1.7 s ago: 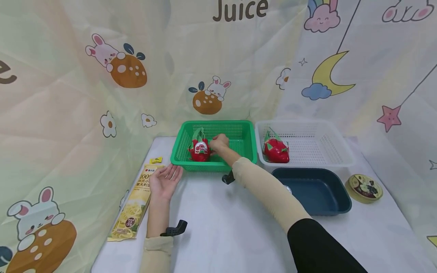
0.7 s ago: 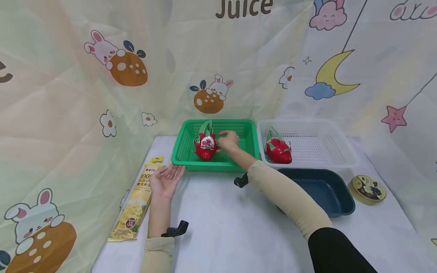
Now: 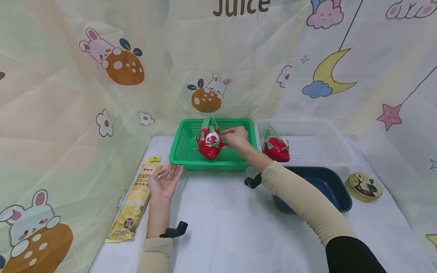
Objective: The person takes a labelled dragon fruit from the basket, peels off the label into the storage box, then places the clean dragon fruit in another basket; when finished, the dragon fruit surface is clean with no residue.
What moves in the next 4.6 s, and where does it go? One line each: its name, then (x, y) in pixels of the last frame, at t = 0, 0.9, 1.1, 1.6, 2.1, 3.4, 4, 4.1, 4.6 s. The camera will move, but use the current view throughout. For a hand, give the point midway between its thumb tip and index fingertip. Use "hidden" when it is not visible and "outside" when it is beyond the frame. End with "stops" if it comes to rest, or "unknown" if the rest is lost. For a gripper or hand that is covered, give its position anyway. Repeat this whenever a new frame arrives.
red dragon fruit: (210, 146) (221, 152) (225, 154) (234, 169) (239, 185) (236, 206) stops
red and white fruit label: (213, 140) (226, 149) (231, 152) (242, 168) (248, 185) (240, 207) (234, 207) stops
left hand: (168, 166) (166, 166) (166, 167) (165, 167) (166, 166) (199, 171) (218, 175) stops
right hand: (223, 135) (235, 141) (240, 144) (250, 159) (257, 175) (253, 196) (252, 191) (249, 192) (244, 197)

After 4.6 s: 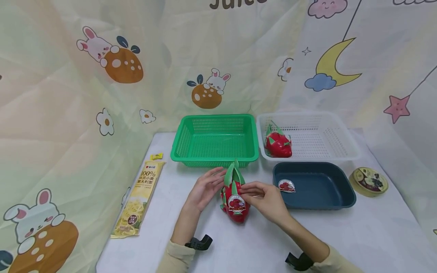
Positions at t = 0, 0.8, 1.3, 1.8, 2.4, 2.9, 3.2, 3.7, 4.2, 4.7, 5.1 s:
red and white fruit label: (236, 204) (240, 205) (241, 205) (241, 206) (243, 205) (242, 203) (241, 199) (251, 180) (253, 181) (266, 177) (275, 174)
left hand: (221, 172) (229, 177) (231, 178) (232, 179) (226, 176) (223, 175) (221, 175) (220, 175) (222, 177) stops
right hand: (244, 194) (246, 196) (247, 197) (248, 196) (249, 194) (249, 193) (249, 191) (262, 173) (264, 172) (276, 167) (285, 164)

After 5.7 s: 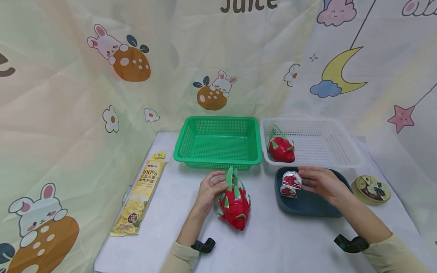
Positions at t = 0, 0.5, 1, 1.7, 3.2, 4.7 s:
red and white fruit label: (292, 180) (300, 185) (301, 189) (302, 192) (304, 192) (306, 193)
right hand: (300, 170) (307, 175) (309, 180) (309, 184) (304, 192) (249, 198)

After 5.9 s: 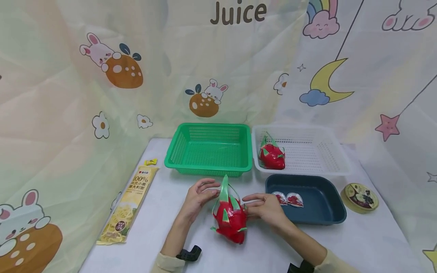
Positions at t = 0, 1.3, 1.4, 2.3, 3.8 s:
red dragon fruit: (231, 219) (285, 170) (288, 167) (305, 148) (298, 157)
left hand: (216, 186) (238, 173) (240, 173) (258, 173) (259, 171)
right hand: (246, 204) (305, 164) (308, 160) (327, 141) (314, 152)

